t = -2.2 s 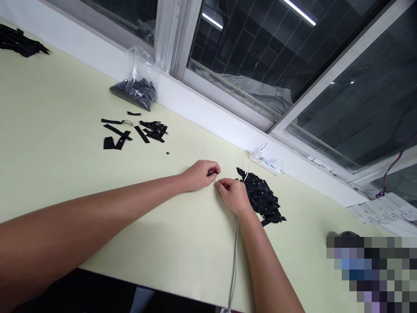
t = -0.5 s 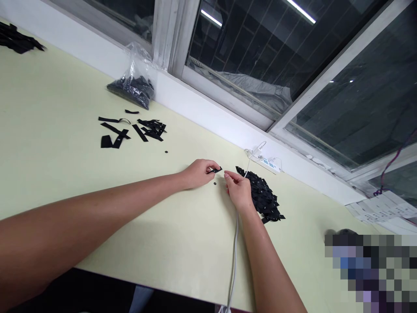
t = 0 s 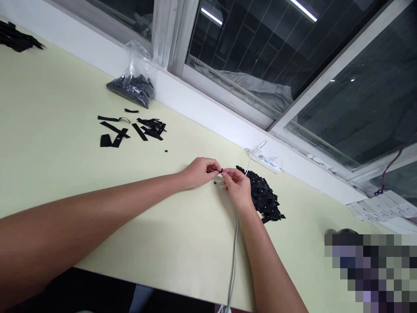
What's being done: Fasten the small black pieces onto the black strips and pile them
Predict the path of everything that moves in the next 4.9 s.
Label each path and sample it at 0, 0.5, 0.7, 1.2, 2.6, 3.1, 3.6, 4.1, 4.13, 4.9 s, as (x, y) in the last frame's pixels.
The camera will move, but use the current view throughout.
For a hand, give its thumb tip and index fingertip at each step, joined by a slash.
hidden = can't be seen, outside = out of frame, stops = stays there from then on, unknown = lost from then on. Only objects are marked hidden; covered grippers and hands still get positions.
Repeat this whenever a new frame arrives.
black fabric strip: (220, 171) (220, 171) (220, 171) (224, 171) (221, 177) (221, 177) (220, 175) (219, 175) (219, 175) (246, 168)
left hand: (219, 173)/(221, 173) (217, 175)/(224, 170) (217, 176)/(224, 170) (221, 178)/(227, 171) (221, 176)/(227, 170) (220, 177)/(227, 170) (222, 172)/(222, 167) (218, 174)/(220, 169) (218, 175)/(220, 169) (219, 194)/(222, 196)
right hand: (222, 172)/(222, 172) (224, 172)/(225, 173) (222, 174)/(223, 174) (221, 174)/(224, 173) (221, 173)/(224, 173) (222, 173)/(223, 173) (222, 172)/(224, 173) (219, 173)/(220, 174) (219, 173)/(220, 174) (249, 167)/(250, 171)

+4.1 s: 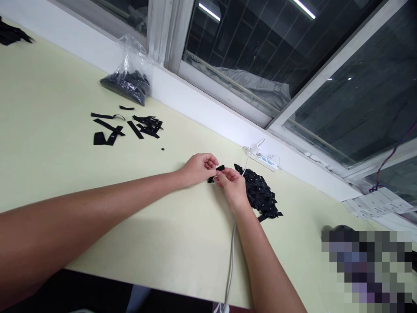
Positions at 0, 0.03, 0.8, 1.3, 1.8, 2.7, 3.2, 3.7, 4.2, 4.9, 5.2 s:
black fabric strip: (216, 173) (216, 173) (244, 166) (234, 168) (229, 169) (218, 171) (219, 171) (219, 171) (219, 173) (223, 168) (222, 169)
left hand: (216, 172)/(217, 167) (216, 173)/(217, 167) (217, 192)/(219, 194) (211, 182)/(216, 183) (210, 182)/(209, 184) (219, 169)/(219, 166) (222, 172)/(220, 167) (223, 174)/(221, 167) (225, 173)/(222, 168) (221, 163)/(215, 159) (212, 145)/(198, 155)
right hand: (216, 171)/(218, 172) (216, 171)/(217, 172) (247, 165)/(248, 168) (236, 167)/(239, 168) unknown

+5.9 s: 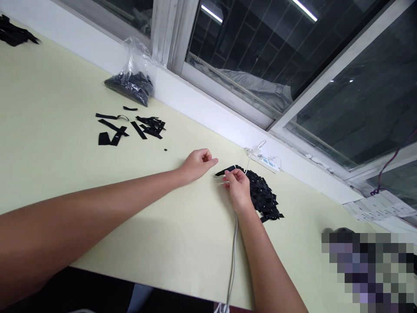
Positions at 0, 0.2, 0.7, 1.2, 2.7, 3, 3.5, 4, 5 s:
black fabric strip: (225, 170) (227, 171) (230, 170) (227, 170) (228, 171) (227, 171) (227, 171) (227, 171) (261, 177)
left hand: (218, 162)/(209, 164) (224, 171)/(221, 168) (228, 176)/(226, 164) (222, 177)/(219, 175) (221, 176)/(220, 174) (222, 176)/(220, 174) (221, 176)/(220, 174) (221, 176)/(220, 173) (223, 164)/(213, 164)
right hand: (225, 170)/(229, 175) (227, 170)/(229, 172) (230, 170)/(229, 172) (225, 169)/(227, 175) (225, 170)/(226, 170) (225, 170)/(226, 171) (225, 170)/(226, 171) (224, 171)/(225, 171) (259, 178)/(258, 181)

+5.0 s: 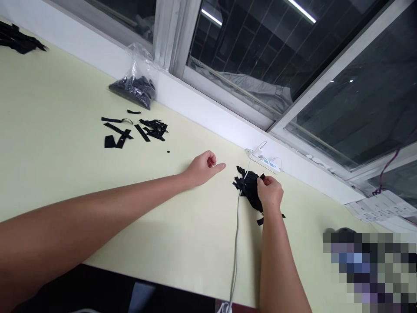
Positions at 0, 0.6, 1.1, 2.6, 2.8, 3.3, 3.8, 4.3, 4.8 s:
black fabric strip: hidden hidden hidden hidden hidden (209, 163) (221, 169) (225, 175) (220, 174)
left hand: (225, 166)/(215, 165) (223, 170)/(205, 169) (222, 172)/(205, 169) (158, 141)/(158, 138) (158, 140)/(159, 140) (212, 156)/(211, 158) (224, 171)/(223, 171) (220, 159)/(221, 164) (227, 170)/(225, 175)
right hand: (260, 179)/(259, 182) (257, 176)/(256, 179) (255, 175)/(254, 180) (244, 175)/(243, 176) (243, 175)/(241, 177) (224, 173)/(224, 172) (217, 175)/(218, 176) (229, 174)/(225, 173) (227, 175)/(220, 171)

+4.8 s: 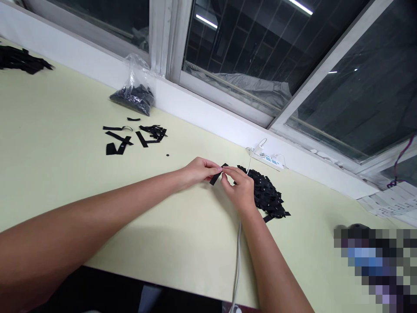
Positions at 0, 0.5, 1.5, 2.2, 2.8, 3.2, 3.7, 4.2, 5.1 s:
left hand: (225, 170)/(223, 174) (217, 176)/(218, 185) (219, 182)/(217, 186) (213, 179)/(215, 182) (212, 180)/(213, 184) (212, 178)/(208, 184) (217, 173)/(213, 176) (217, 170)/(217, 167) (223, 175)/(225, 172)
right hand: (225, 174)/(218, 171) (222, 176)/(219, 176) (219, 180)/(219, 176) (222, 180)/(221, 180) (224, 180)/(222, 180) (224, 181)/(221, 180) (223, 179)/(221, 178) (231, 169)/(231, 167) (222, 173)/(226, 173)

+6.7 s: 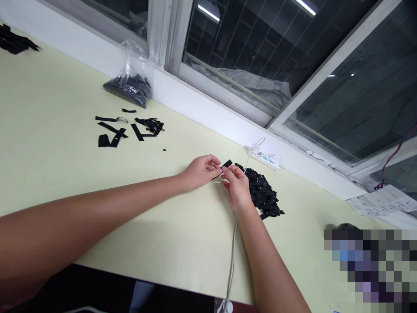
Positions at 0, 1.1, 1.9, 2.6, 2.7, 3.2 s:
black fabric strip: (223, 169) (232, 167) (226, 169) (221, 171) (221, 170) (218, 172)
left hand: (223, 171)/(221, 167) (212, 177)/(213, 179) (205, 178)/(205, 179) (220, 170)/(217, 166) stops
right hand: (223, 167)/(226, 170) (232, 165)/(235, 168) (226, 167)/(229, 169) (221, 170)/(223, 172) stops

